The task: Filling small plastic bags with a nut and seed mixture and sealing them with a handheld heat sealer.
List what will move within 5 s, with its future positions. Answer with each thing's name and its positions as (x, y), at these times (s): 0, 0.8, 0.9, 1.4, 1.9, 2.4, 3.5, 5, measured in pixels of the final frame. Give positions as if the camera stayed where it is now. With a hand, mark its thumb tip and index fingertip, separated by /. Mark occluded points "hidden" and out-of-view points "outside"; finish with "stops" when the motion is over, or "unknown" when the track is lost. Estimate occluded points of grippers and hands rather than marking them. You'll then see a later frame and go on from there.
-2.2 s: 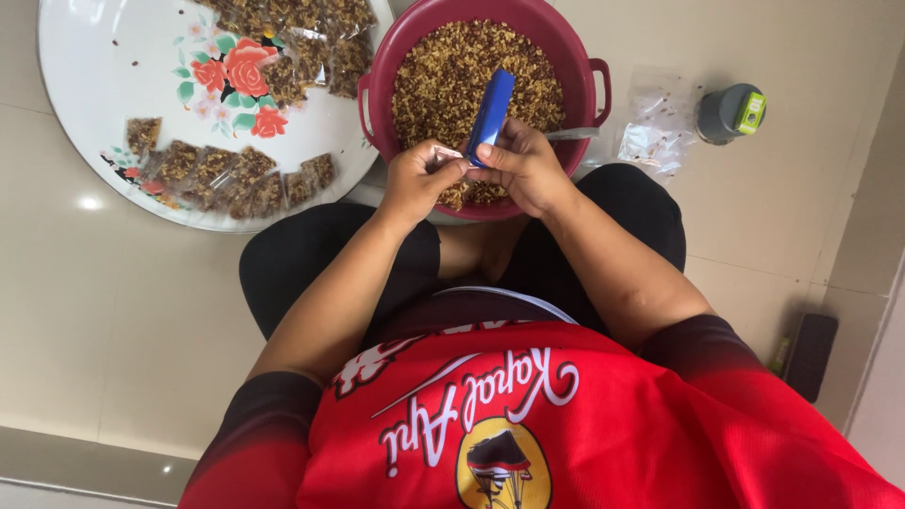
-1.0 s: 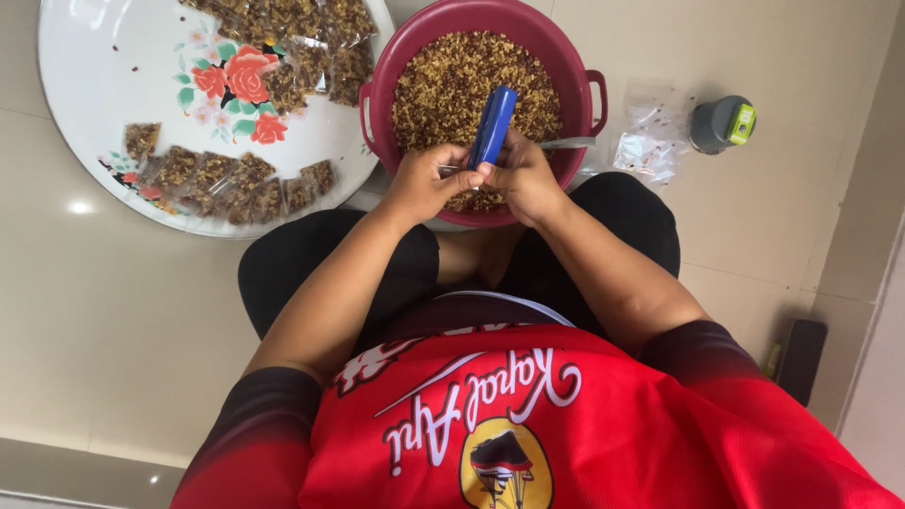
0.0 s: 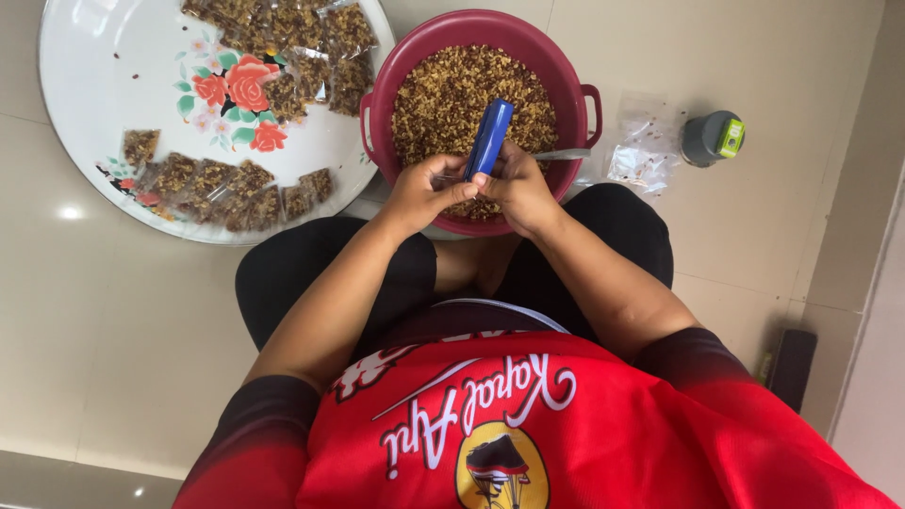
blue handheld sealer: (489, 139) (504, 131) (506, 129) (501, 136) (496, 150) (507, 159) stops
small plastic bag filled with nut mix: (457, 194) (453, 187) (453, 186) (441, 170) (439, 176) (450, 177) (451, 196) (452, 199)
left hand: (484, 192)/(473, 167) (461, 217)/(455, 196) (460, 214)/(454, 200) (446, 197)/(442, 193) (443, 196)/(441, 179) (456, 201)/(448, 197) (450, 208)/(450, 196) (452, 193)/(450, 202)
right hand: (469, 176)/(476, 152) (484, 159)/(493, 141) (485, 158)/(494, 140) (489, 173)/(514, 137) (496, 175)/(513, 143) (452, 222)/(475, 214) (451, 223)/(474, 236) (452, 221)/(470, 236)

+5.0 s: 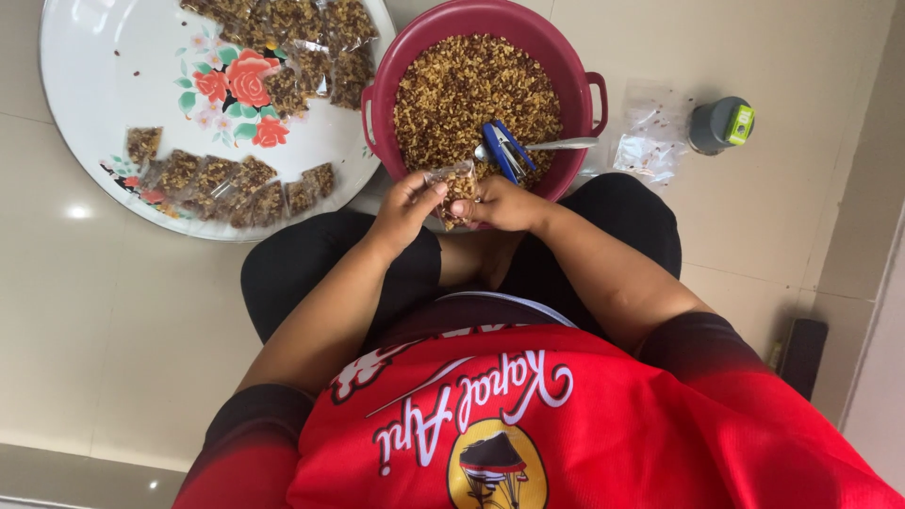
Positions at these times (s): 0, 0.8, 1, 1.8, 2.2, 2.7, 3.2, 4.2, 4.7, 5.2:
small plastic bag filled with nut mix: (452, 191) (450, 189) (451, 191) (466, 198) (466, 197) (460, 183) (459, 193) (459, 169) (313, 83) (344, 101)
left hand: (452, 185)/(450, 195) (463, 198)/(444, 210) (467, 201)/(448, 211) (471, 214)/(453, 226) (470, 218)/(461, 226) (463, 204)/(455, 197) (445, 194)/(460, 193) (442, 179)/(438, 177) (311, 103)/(306, 106) (193, 158)/(191, 151)
right hand: (453, 214)/(472, 228) (455, 232)/(476, 236) (454, 208)/(474, 229) (460, 188)/(479, 214) (453, 194)/(466, 215) (461, 180)/(467, 203) (461, 194)/(451, 158) (472, 159)/(464, 174) (428, 226)/(425, 193) (429, 225)/(426, 190)

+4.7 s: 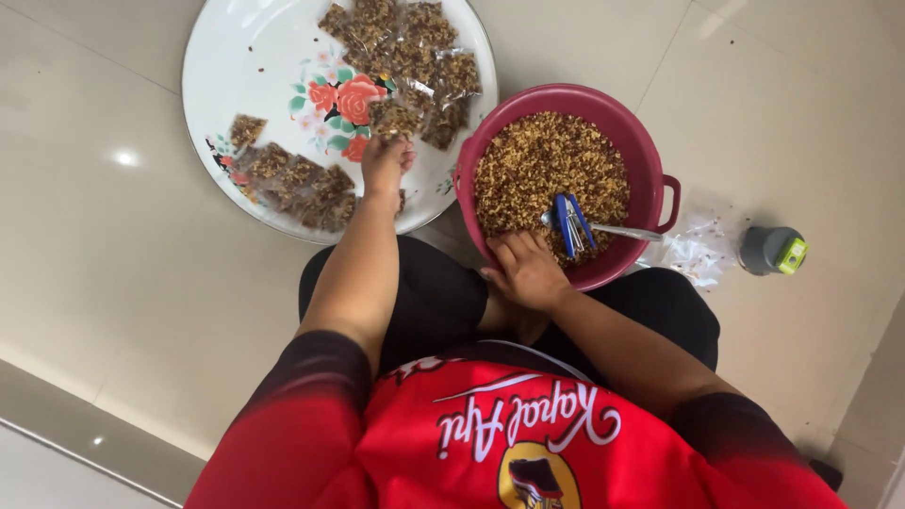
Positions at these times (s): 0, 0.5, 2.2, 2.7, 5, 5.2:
small plastic bag filled with nut mix: (394, 122) (327, 107) stops
left hand: (404, 140)/(398, 140) (294, 157)/(291, 151) (313, 289)/(256, 266) (360, 284)/(294, 264) (451, 243)/(453, 276) (468, 261)/(450, 258)
right hand: (481, 272)/(487, 242) (483, 270)/(489, 240) (810, 388)/(804, 380) (636, 81)/(643, 65) (546, 39)/outside (598, 29)/outside

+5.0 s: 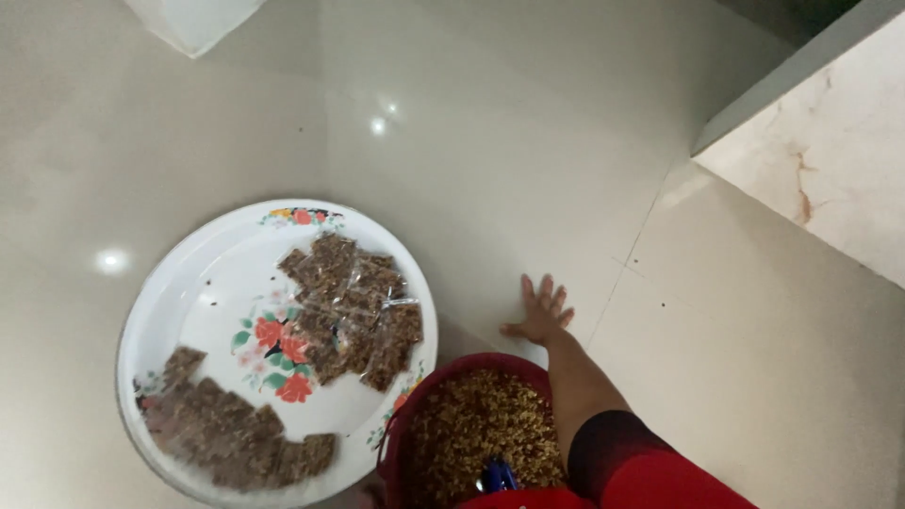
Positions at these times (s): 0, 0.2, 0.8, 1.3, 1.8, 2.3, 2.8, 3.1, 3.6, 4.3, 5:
left hand: (384, 462)/(378, 501) (398, 488)/(380, 481) (305, 454)/(306, 416) (290, 473)/(292, 434) (307, 490)/(307, 446) (299, 468)/(319, 434) (303, 445)/(316, 423) (298, 448)/(316, 431) outside outside (402, 508)/(405, 502)
right hand: (501, 330)/(527, 278) (540, 326)/(545, 281) outside outside outside outside outside outside outside outside (586, 473)/(591, 472)

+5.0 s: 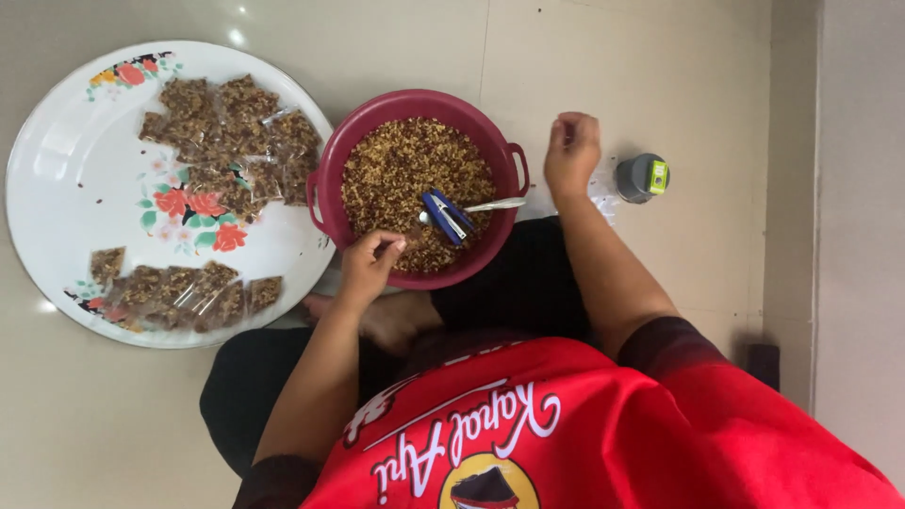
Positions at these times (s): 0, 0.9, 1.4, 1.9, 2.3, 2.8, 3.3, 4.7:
empty clear plastic bag: (407, 246) (425, 241) (424, 231) (418, 241) stops
right hand: (551, 130)/(553, 126) (554, 181)/(554, 171) (588, 140)/(590, 140) (418, 237)/(419, 228) (422, 236)/(426, 235) (422, 233)/(425, 230) (420, 232)/(423, 234) (419, 233)/(417, 226)

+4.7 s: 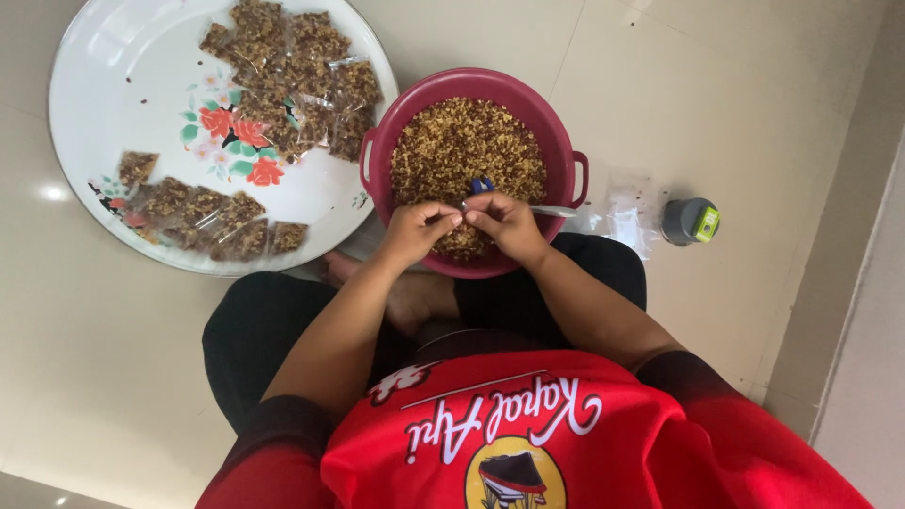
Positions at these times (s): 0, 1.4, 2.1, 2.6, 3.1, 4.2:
empty clear plastic bag: (464, 226) (464, 236) (461, 227) (461, 224) (466, 217) (493, 223)
left hand: (457, 218)/(459, 215) (449, 214)/(455, 207) (457, 216)/(448, 204) (456, 216)/(455, 211) (462, 211)/(463, 205) (486, 218)/(489, 214)
right hand: (466, 219)/(465, 212) (471, 208)/(469, 204) (463, 217)/(466, 206) (467, 218)/(462, 201) (471, 211)/(469, 204) (494, 211)/(500, 209)

